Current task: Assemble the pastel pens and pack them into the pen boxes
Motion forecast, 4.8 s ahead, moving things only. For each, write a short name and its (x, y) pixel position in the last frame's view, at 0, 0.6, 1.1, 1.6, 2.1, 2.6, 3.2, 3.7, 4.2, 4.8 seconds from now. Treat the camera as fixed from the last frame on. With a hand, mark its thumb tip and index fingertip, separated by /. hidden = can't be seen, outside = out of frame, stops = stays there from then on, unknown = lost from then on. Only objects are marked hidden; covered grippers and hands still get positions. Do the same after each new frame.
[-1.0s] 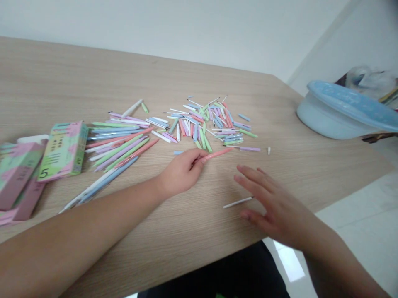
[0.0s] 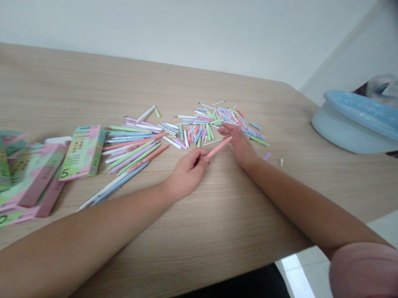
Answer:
coral pink pen: (216, 149) (219, 159) (222, 159) (220, 161) (218, 162) (224, 154) (221, 156) (229, 148) (227, 155) (223, 152)
thin white pen refill: (213, 142) (219, 152) (222, 163) (229, 176) stops
lilac pen barrel: (266, 157) (255, 188) stops
left hand: (209, 158)/(211, 161) (214, 164)/(216, 166) (214, 165)/(216, 166) (213, 164)/(215, 166) (213, 165)/(215, 166) (215, 167)/(214, 155) (215, 172)/(219, 163) (221, 181)/(225, 165) (223, 186)/(228, 174) (218, 171)/(221, 164)
right hand: (233, 130)/(220, 125) (226, 158)/(228, 162) (230, 159)/(233, 162) (229, 159)/(228, 160) (225, 157)/(232, 161) (220, 156)/(221, 160) (217, 161)/(220, 163) (232, 137)/(227, 147) (227, 141)/(223, 154) (219, 157)/(216, 155)

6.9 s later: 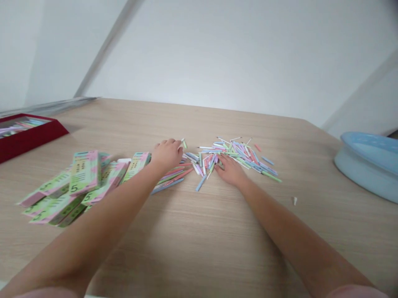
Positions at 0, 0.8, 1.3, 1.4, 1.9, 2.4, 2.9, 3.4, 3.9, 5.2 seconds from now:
left hand: (182, 149)/(180, 146) (176, 158)/(177, 156) (220, 184)/(213, 164) (225, 182)/(216, 162) (231, 172)/(226, 159) (233, 174)/(234, 162) (228, 171)/(225, 161) (223, 167)/(217, 165) (221, 168)/(218, 167) (223, 171)/(221, 173)
right hand: (216, 165)/(217, 155) (217, 163)/(220, 152) (262, 190)/(272, 170) (275, 191)/(290, 175) (243, 174)/(246, 158) (239, 175)/(234, 162) (245, 172)/(241, 166) (254, 174)/(250, 159) (255, 175)/(254, 175) (253, 174)/(249, 173)

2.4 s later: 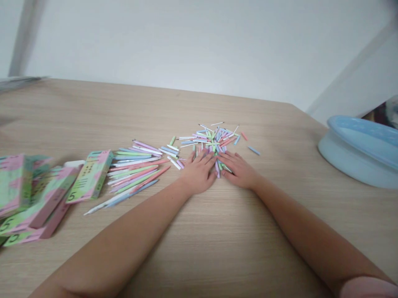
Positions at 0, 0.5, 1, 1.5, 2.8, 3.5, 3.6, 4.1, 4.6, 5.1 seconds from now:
pile of pastel pen parts: (210, 143) (211, 144) (212, 144) (216, 145) (209, 146) (216, 152) (217, 153) (219, 149) stops
left hand: (216, 172)/(217, 157) (211, 168)/(207, 156) (204, 164)/(199, 161) (203, 165)/(200, 164) (205, 168)/(203, 170) (205, 169)/(205, 165) (206, 169)/(207, 163) (212, 170)/(216, 164) (215, 166)/(214, 163) (210, 161)/(213, 159)
right hand: (223, 171)/(217, 157) (230, 167)/(226, 160) (239, 169)/(236, 152) (240, 170)/(240, 169) (238, 169)/(235, 167) (237, 167)/(234, 163) (236, 166)/(233, 163) (234, 163)/(231, 161) stops

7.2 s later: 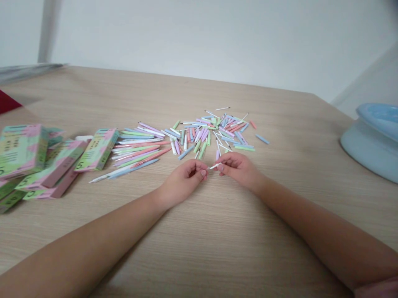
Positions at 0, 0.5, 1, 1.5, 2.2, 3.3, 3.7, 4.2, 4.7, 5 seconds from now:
white pen barrel: (214, 166) (214, 167) (214, 167) (214, 168) (213, 174) (199, 172) (199, 172) (193, 168) (197, 182) (199, 184)
slim white pen part: hidden hidden hidden hidden hidden hidden hidden (188, 150) (196, 167) (201, 172)
left hand: (207, 172)/(207, 172) (208, 173)/(208, 173) (208, 173)/(208, 174) (208, 174)/(208, 175) (210, 177)/(210, 180) (198, 172)/(200, 176) (197, 173)/(199, 176) (188, 165)/(194, 175) (194, 164)/(195, 172) (200, 170)/(200, 179)
right hand: (217, 168)/(216, 165) (217, 167)/(216, 165) (217, 168)/(217, 165) (217, 169)/(217, 167) (215, 175)/(211, 174) (207, 159)/(202, 157) (172, 150)/(179, 149) (190, 153)/(193, 153) (199, 187)/(205, 187) (203, 181)/(202, 177)

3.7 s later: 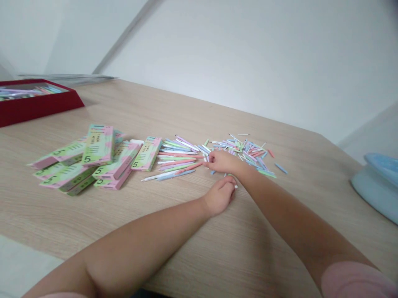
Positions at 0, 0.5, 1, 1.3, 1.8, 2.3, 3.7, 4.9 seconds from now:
white pen barrel: (236, 186) (236, 182) (234, 194) (236, 197) (236, 197) (232, 192) hidden hidden
slim white pen part: hidden (221, 166) (233, 181) (238, 186) (241, 190) (242, 191) hidden hidden
left hand: (234, 187)/(236, 189) (233, 179)/(235, 187) (233, 179)/(232, 185) (238, 184)/(236, 192) (245, 183)/(238, 193) (236, 179)/(237, 182) (245, 207)/(254, 193) (245, 214)/(244, 209)
right hand: (206, 163)/(211, 163) (223, 168)/(224, 169) (233, 200)/(238, 201) (241, 195)/(239, 191) (241, 192)/(237, 191) (245, 194)/(244, 196) (251, 183)/(249, 181) (242, 159)/(241, 156)

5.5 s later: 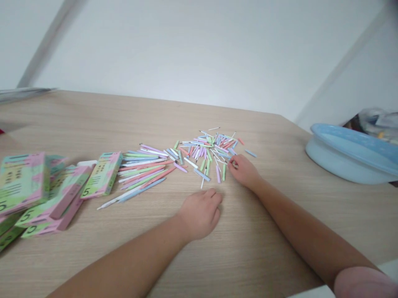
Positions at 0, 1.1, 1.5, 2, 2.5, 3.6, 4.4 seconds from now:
white pen cap: hidden hidden hidden hidden (204, 133) (185, 137) (220, 170)
left hand: (217, 210)/(218, 208) (220, 210)/(219, 207) (220, 210)/(218, 209) (220, 212)/(217, 209) (222, 213)/(218, 210) (224, 214)/(219, 211) (215, 193)/(213, 185)
right hand: (229, 165)/(229, 165) (188, 161)/(189, 159) (201, 156)/(201, 156) (198, 151)/(195, 148) (202, 137)/(202, 137) (185, 141)/(187, 138) (214, 183)/(221, 185)

